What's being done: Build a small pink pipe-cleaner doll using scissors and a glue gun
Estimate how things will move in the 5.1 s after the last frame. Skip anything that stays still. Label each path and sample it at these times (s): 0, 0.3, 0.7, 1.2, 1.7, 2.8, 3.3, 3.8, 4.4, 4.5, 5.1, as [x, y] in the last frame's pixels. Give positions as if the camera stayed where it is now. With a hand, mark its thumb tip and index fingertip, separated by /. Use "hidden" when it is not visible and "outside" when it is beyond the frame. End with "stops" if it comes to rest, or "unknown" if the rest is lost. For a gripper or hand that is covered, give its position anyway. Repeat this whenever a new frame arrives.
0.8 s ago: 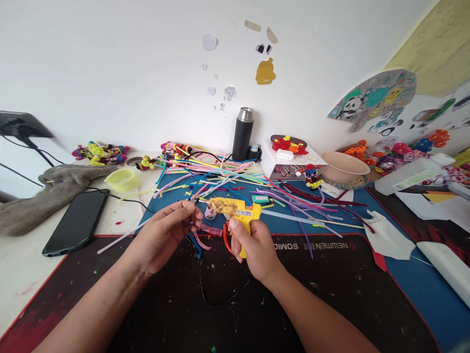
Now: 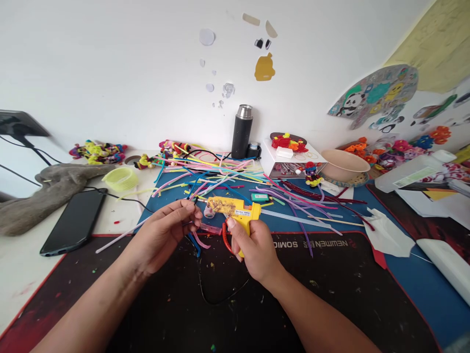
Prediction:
yellow hot glue gun: [237, 213] [237, 212] [237, 213] [239, 212] [238, 214] [239, 212] [240, 211] [262, 206] [285, 233] stops
tiny dark craft piece: [195, 201] [196, 200] [195, 202] [196, 201] [195, 202] [196, 201] [197, 201] [203, 212] [207, 216] [208, 217] [212, 223]
left hand: [198, 205]/[196, 212] [198, 205]/[196, 214] [199, 205]/[197, 213] [199, 205]/[197, 212] [198, 205]/[196, 214] [199, 205]/[198, 216] [200, 206]/[197, 218] [206, 215]/[204, 218] [207, 224]/[206, 223] [207, 223]/[207, 223] [212, 228]/[213, 230]
right hand: [227, 216]/[237, 249] [227, 217]/[236, 250] [227, 219]/[238, 253] [228, 217]/[238, 251] [227, 218]/[238, 252] [228, 217]/[238, 251] [228, 217]/[239, 249] [256, 205]/[249, 218] [276, 231]/[279, 255] [276, 239]/[287, 267] [213, 227]/[218, 228]

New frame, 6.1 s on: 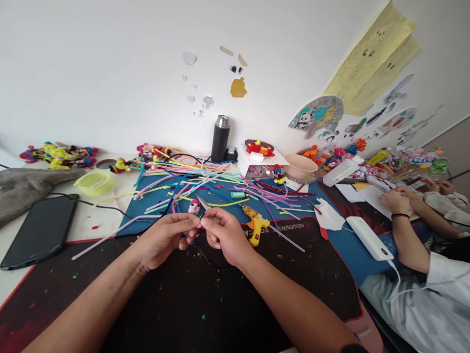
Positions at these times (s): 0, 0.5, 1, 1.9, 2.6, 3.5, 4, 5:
small pink pipe-cleaner doll: [193, 209] [193, 209] [193, 209] [193, 214] [194, 213] [198, 218] stops
tiny dark craft piece: [201, 220] [203, 221] [216, 213] [211, 214] [204, 215] [204, 219] [203, 217] [207, 212]
left hand: [206, 224]/[197, 230] [205, 225]/[198, 232] [192, 210]/[192, 209] [196, 215]/[195, 201] [198, 217]/[200, 205] stops
right hand: [201, 219]/[204, 220] [202, 220]/[205, 222] [217, 211]/[219, 214] [211, 213]/[214, 216] [204, 216]/[207, 217] [204, 221]/[207, 221] [204, 218]/[205, 219] [206, 211]/[209, 215]

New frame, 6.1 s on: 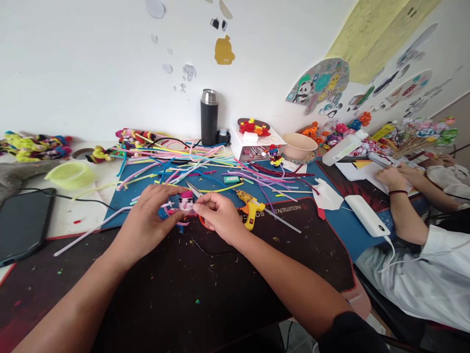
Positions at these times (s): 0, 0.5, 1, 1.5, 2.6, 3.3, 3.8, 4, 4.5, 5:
small pink pipe-cleaner doll: [184, 205] [184, 206] [184, 205] [185, 205] [180, 205] [181, 203] [173, 201] [173, 201] hidden hidden
left hand: [187, 207]/[188, 193] [186, 208]/[188, 193] [186, 207]/[189, 194] [188, 207]/[191, 194] [186, 204]/[186, 194] [184, 201]/[179, 188] [193, 210]/[191, 207] stops
right hand: [191, 206]/[196, 206] [191, 206]/[196, 208] [192, 206]/[196, 207] [191, 206]/[197, 209] [194, 205]/[200, 208] [192, 208]/[198, 211] [188, 209]/[193, 213] [188, 210]/[193, 213] [188, 211]/[194, 216] [189, 210]/[194, 223]

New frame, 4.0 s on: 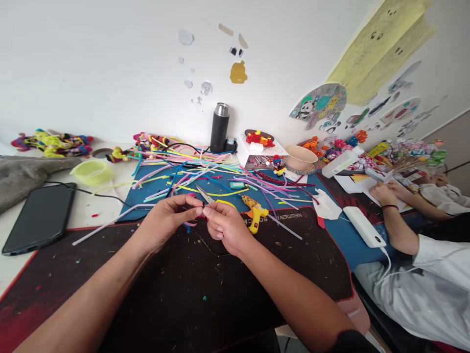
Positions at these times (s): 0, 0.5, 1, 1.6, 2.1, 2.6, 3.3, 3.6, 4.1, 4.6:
yellow hot glue gun: [256, 210] [256, 210] [256, 210] [256, 210] [256, 213] [259, 212] [258, 203] [229, 200] [224, 193] [232, 178]
tiny dark craft piece: [203, 208] [204, 209] [204, 208] hidden hidden hidden hidden hidden hidden [190, 194]
left hand: [208, 210]/[202, 207] [209, 211]/[203, 208] [209, 208]/[202, 208] [205, 205]/[199, 205] [207, 212]/[204, 210] [207, 214]/[203, 212] [212, 220]/[207, 217] [212, 225]/[207, 223] [204, 214]/[200, 215] [192, 197]/[189, 200]
right hand: [203, 208]/[205, 213] [204, 209]/[206, 215] [205, 208]/[206, 221] [253, 221]/[255, 232] [250, 215]/[260, 235] [254, 216]/[261, 230] [256, 212]/[252, 225] [227, 209]/[225, 218] [219, 198]/[210, 211] [227, 189]/[219, 190]

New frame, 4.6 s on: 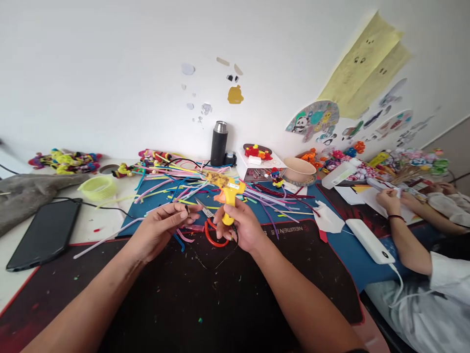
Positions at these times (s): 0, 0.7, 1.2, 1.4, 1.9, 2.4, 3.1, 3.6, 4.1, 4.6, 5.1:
yellow hot glue gun: [228, 191] [219, 203] [216, 206] stops
tiny dark craft piece: [187, 209] [182, 200] [182, 201] stops
left hand: [188, 212]/[186, 215] [187, 201]/[181, 209] [190, 203]/[183, 208] stops
right hand: [222, 203]/[216, 204] [214, 200]/[207, 218] [211, 205]/[208, 228] [211, 205]/[208, 228] [210, 205]/[209, 229] stops

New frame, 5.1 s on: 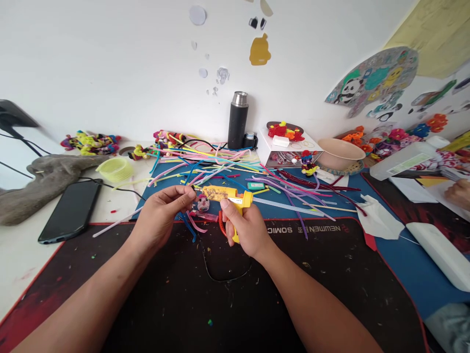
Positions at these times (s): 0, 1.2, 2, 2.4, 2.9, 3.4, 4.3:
yellow hot glue gun: [231, 200] [279, 221] [280, 231] stops
tiny dark craft piece: [195, 191] [189, 190] [198, 206] [205, 215] [210, 218] stops
left hand: [201, 193]/[195, 197] [196, 193]/[193, 198] [201, 216]/[202, 210] [204, 221]/[206, 214] [209, 220]/[208, 214] [209, 220]/[207, 214] [213, 225]/[208, 215]
right hand: [222, 198]/[225, 224] [278, 203]/[264, 218] [238, 237]/[237, 242] [203, 220]/[209, 222] [206, 223]/[213, 221] [204, 222]/[212, 221] [209, 221]/[217, 223]

